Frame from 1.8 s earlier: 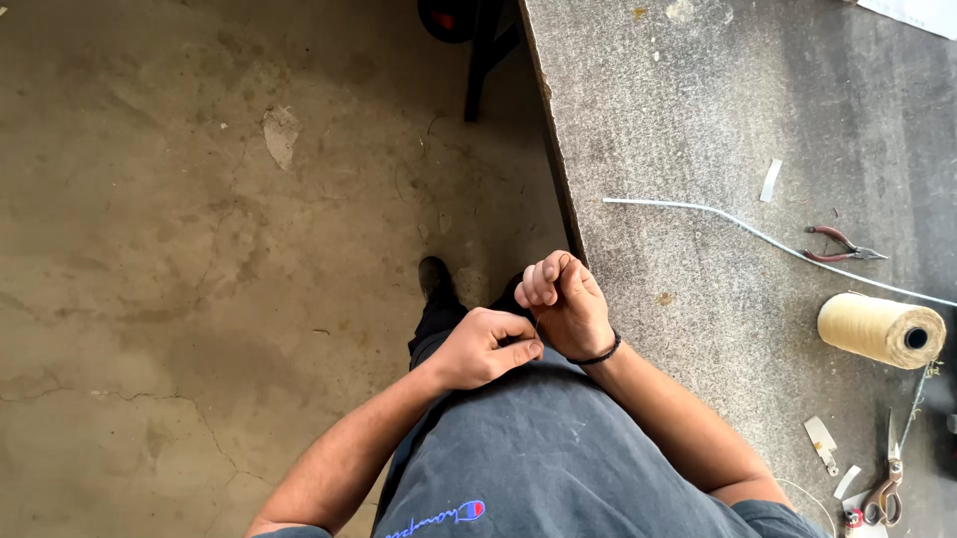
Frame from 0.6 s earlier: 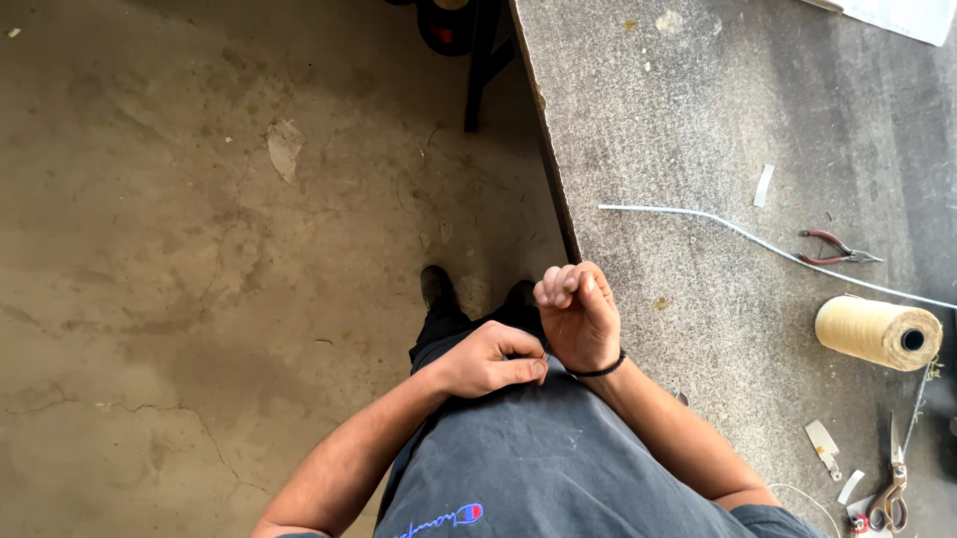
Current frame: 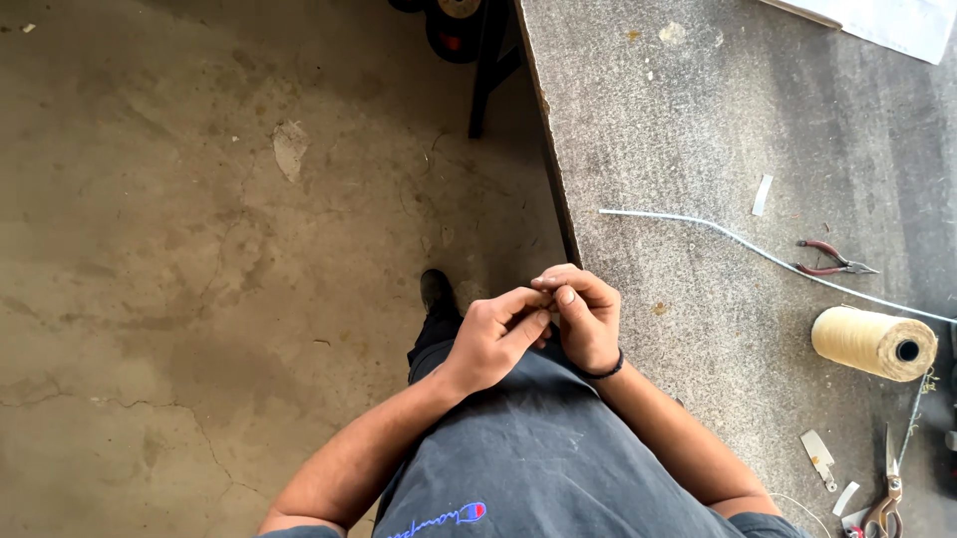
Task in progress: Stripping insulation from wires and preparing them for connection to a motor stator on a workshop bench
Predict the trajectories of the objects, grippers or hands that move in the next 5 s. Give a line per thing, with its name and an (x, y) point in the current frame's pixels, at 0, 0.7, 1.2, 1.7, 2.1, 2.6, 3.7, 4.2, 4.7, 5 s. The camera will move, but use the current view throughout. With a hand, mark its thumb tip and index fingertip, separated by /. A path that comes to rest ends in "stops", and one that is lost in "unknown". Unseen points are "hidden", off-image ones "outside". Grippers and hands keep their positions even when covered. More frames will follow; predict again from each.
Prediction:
red-handled pliers: (834, 262) (834, 262) (834, 262) (834, 262) (834, 262) (834, 262) hidden hidden hidden (818, 225)
short piece of copper wire: (547, 299) (552, 314) (584, 333) (655, 381) (666, 387) (626, 359) (515, 311) (505, 299) (553, 296) (553, 288)
left hand: (544, 313)/(554, 311) (546, 325)/(557, 321) (561, 341)/(570, 338) (629, 379)/(630, 381) (641, 378)/(648, 381) (590, 357)/(589, 363) (514, 322)/(516, 320) (501, 304)/(508, 305) (545, 294)/(553, 295) (543, 293)/(551, 292)
right hand: (564, 292)/(547, 286) (572, 300)/(557, 297) (622, 331)/(605, 328) (700, 386)/(685, 375) (697, 394)/(696, 383) (678, 360)/(667, 357) (516, 293)/(515, 301) unknown

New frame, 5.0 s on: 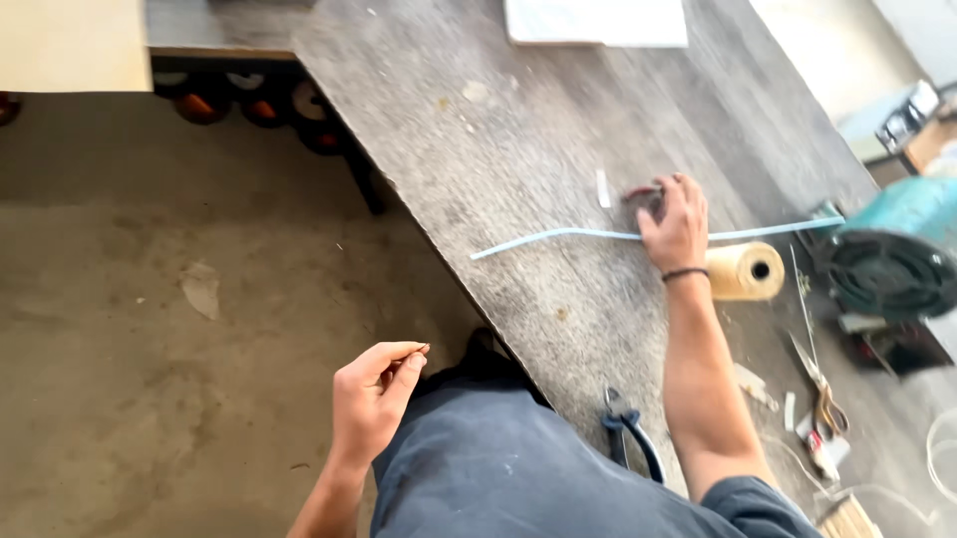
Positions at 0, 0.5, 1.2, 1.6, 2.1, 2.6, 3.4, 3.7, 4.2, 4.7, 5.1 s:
red-handled pliers: (646, 199) (641, 194) (517, 427) (519, 349) (490, 374) (491, 378) (488, 377) (488, 376) (493, 362) (547, 260) (546, 194)
short piece of copper wire: (425, 350) (465, 365) (439, 365) (464, 387) (468, 387) (464, 387) (458, 388) (458, 385) (462, 374) (462, 380) (439, 373)
left hand: (416, 358)/(425, 354) (451, 368)/(462, 367) (430, 371)/(442, 366) (456, 391)/(465, 388) (463, 393)/(469, 392) (457, 393)/(462, 395) (453, 395)/(459, 393) (453, 392)/(459, 388) (452, 382)/(462, 380) (452, 383)/(459, 381) (434, 376)/(433, 385)
right hand: (645, 214)/(657, 181) (645, 205)/(650, 184) (527, 455)/(496, 430) (501, 356)/(491, 357) (493, 372)/(463, 343) (496, 377)/(463, 348) (480, 367)/(465, 361) (483, 361)/(473, 369) (492, 363)/(459, 333) (535, 271)/(543, 255) (521, 247)/(532, 218)

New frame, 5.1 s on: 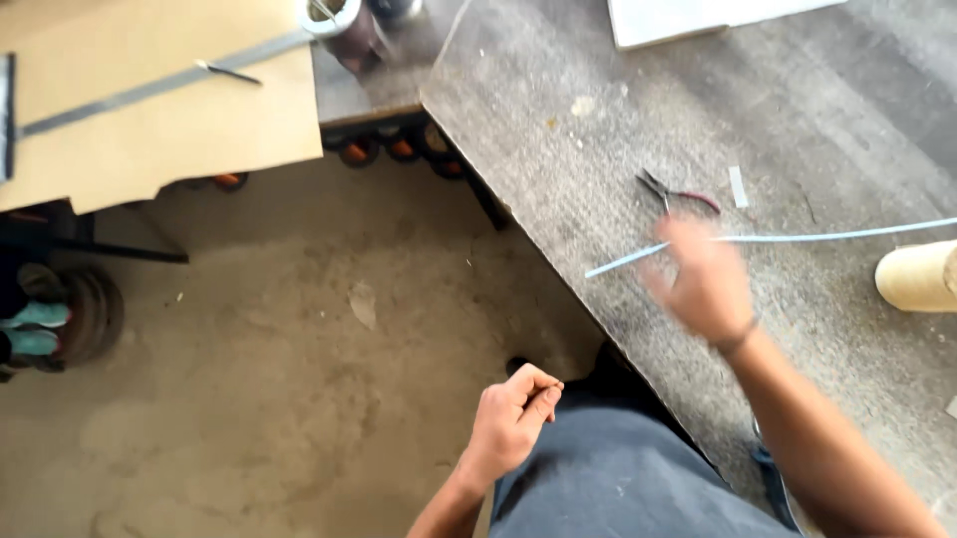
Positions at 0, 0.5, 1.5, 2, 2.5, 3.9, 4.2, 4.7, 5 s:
red-handled pliers: (668, 196) (668, 196) (668, 196) (668, 196) (668, 196) (668, 196) (668, 196) (675, 202) (666, 154)
short piece of copper wire: (559, 387) (516, 386) (574, 415) outside outside outside (681, 534) (466, 484) (411, 465)
left hand: (554, 390)/(554, 398) (527, 389)/(512, 402) (573, 429)/(598, 409) outside outside outside (680, 534)/outside (460, 481)/(465, 488) (406, 469)/(413, 471)
right hand: (642, 260)/(652, 229) (520, 388)/(522, 388) (629, 455)/(625, 456) outside outside outside (725, 512)/(720, 492) (665, 229)/(685, 198) (672, 166)/(665, 168)

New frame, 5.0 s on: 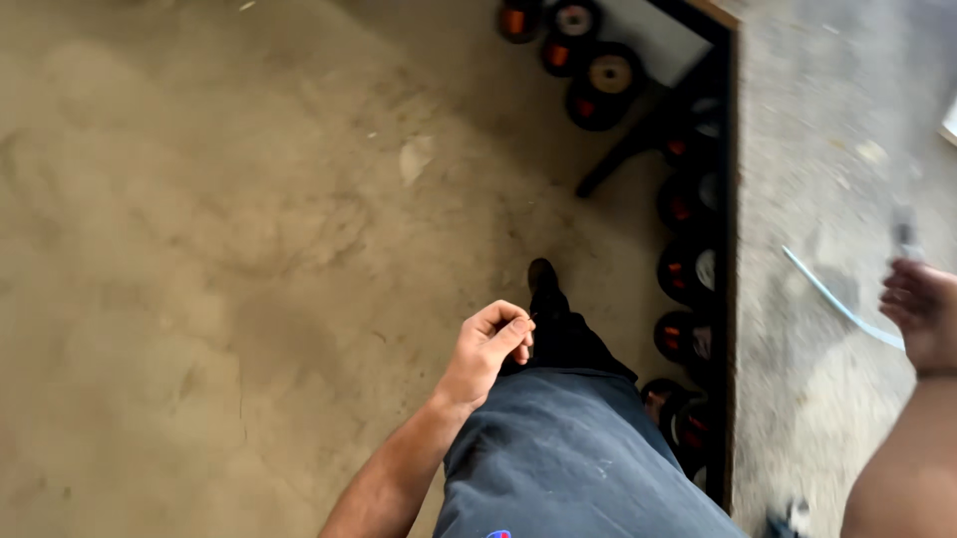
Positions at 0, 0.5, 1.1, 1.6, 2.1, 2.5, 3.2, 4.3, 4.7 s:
red-handled pliers: (908, 251) (529, 224) (481, 335) (503, 480) outside (507, 487) (526, 420) (531, 449) (533, 449)
short piece of copper wire: (532, 321) (476, 258) (466, 360) (490, 514) outside (495, 526) (510, 445) (546, 513) (566, 519)
left hand: (526, 322)/(529, 328) (471, 265)/(481, 265) (468, 364)/(473, 359) (494, 517)/(495, 510) outside (500, 530)/(502, 525) (516, 465)/(518, 459) (518, 497)/(507, 490) (523, 494)/(511, 488)
right hand: (908, 264)/(892, 262) (525, 242)/(521, 237) (497, 329)/(466, 327) (514, 472)/(494, 468) (515, 530)/(479, 537) (520, 471)/(480, 475) (529, 433)/(528, 407) (534, 463)/(535, 438) (540, 463)/(539, 438)

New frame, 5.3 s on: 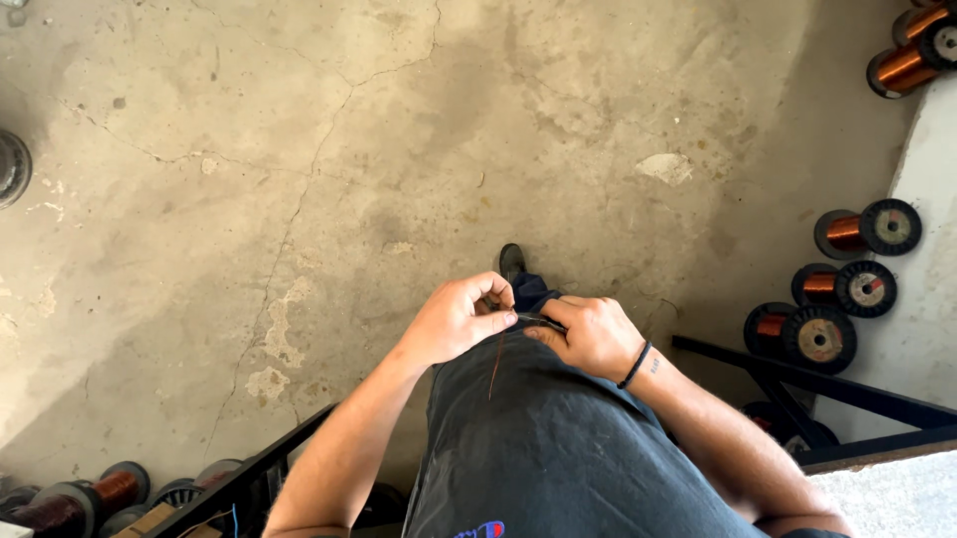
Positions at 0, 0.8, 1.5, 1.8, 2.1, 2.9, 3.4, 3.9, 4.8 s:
red-handled pliers: (543, 321) (546, 318) (546, 322) (546, 320) (544, 313) (536, 289) (534, 305) (521, 283) (532, 291)
short piece of copper wire: (496, 363) (506, 354) (502, 360) (505, 346) (506, 342) (501, 317) (499, 341) (493, 307) (495, 327)
left hand: (512, 317)/(513, 304) (505, 308)/(525, 302) (510, 317)/(515, 316) (510, 315)/(505, 306) (516, 308)/(500, 303) (477, 254)/(494, 252) (496, 298)/(496, 298) (487, 268)/(475, 273) (481, 270)/(482, 278)
right hand: (530, 330)/(548, 327) (536, 327)/(552, 321) (537, 334)/(552, 322) (536, 334)/(554, 319) (539, 326)/(558, 311) (535, 304)/(556, 289) (533, 319)/(550, 302) (523, 295)/(540, 279) (529, 308)/(547, 289)

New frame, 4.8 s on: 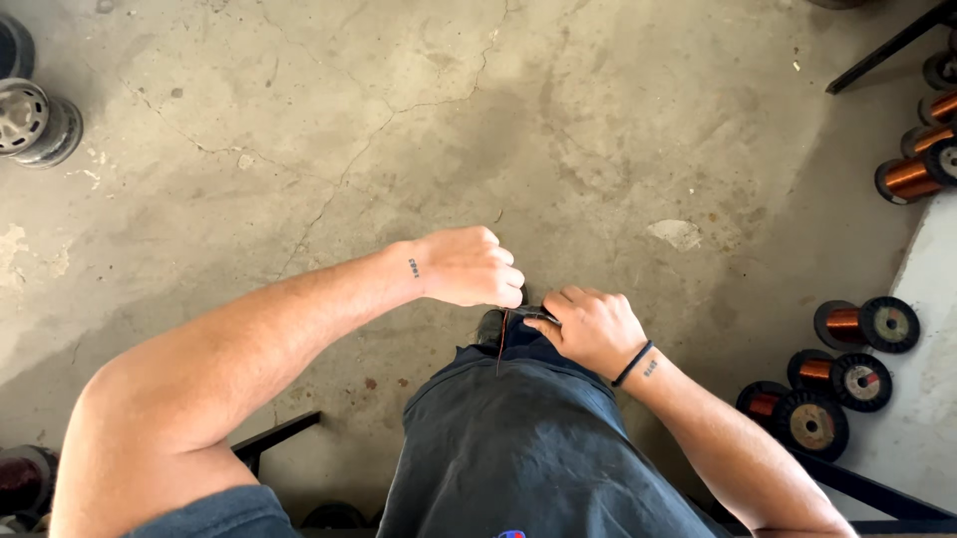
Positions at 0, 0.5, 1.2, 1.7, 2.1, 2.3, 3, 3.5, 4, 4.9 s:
red-handled pliers: (540, 314) (524, 306) (544, 312) (504, 249) (501, 203) (434, 187) (2, 283) outside outside outside
short piece of copper wire: (501, 341) (499, 314) (501, 343) (481, 276) (468, 231) (417, 217) hidden hidden outside outside
left hand: (496, 284)/(496, 292) (499, 298)/(489, 300) (499, 271)/(496, 289) (491, 233)/(479, 236) (436, 169)/(435, 190) (422, 219)/(423, 220) outside outside outside outside
right hand: (535, 329)/(554, 315) (530, 321)/(548, 304) (534, 325)/(551, 314) (506, 260)/(523, 249) (491, 210)/(512, 215) (422, 197)/(426, 196) (28, 300)/(15, 289) outside outside outside

